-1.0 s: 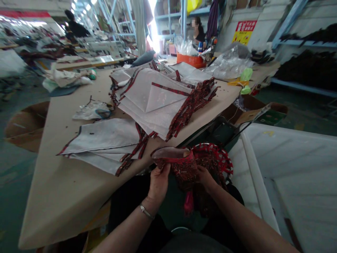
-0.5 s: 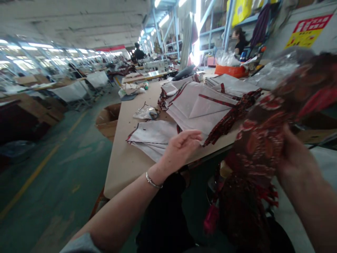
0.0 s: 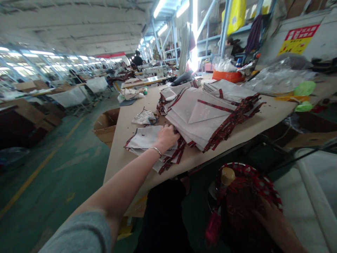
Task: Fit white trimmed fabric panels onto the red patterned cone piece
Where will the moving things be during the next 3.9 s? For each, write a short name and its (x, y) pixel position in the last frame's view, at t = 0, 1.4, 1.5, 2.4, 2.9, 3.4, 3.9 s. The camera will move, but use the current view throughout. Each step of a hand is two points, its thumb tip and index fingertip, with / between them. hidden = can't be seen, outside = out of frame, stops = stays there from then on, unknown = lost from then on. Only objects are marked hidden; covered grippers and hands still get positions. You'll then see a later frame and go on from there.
white fabric panel with red patterned reverse and trim: (150, 142) (160, 150) (160, 150) (160, 149) (160, 147) (159, 148) (156, 145)
left hand: (179, 133)/(175, 130) (190, 173)/(188, 159) (188, 170)/(186, 158) (186, 170)/(186, 161) (187, 167)/(188, 161) (185, 165)/(189, 161) (179, 165)/(188, 162)
right hand: (254, 206)/(256, 198) (189, 172)/(188, 172) (185, 175)/(184, 173) (185, 175)/(184, 172) (186, 174)/(184, 171) (188, 172)/(185, 169) (185, 169)/(182, 171)

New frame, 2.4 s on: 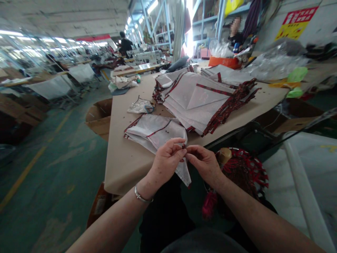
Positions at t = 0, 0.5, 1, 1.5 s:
left hand: (187, 150)/(186, 142) (187, 148)/(188, 143) (186, 146)/(189, 143) (179, 148)/(188, 145)

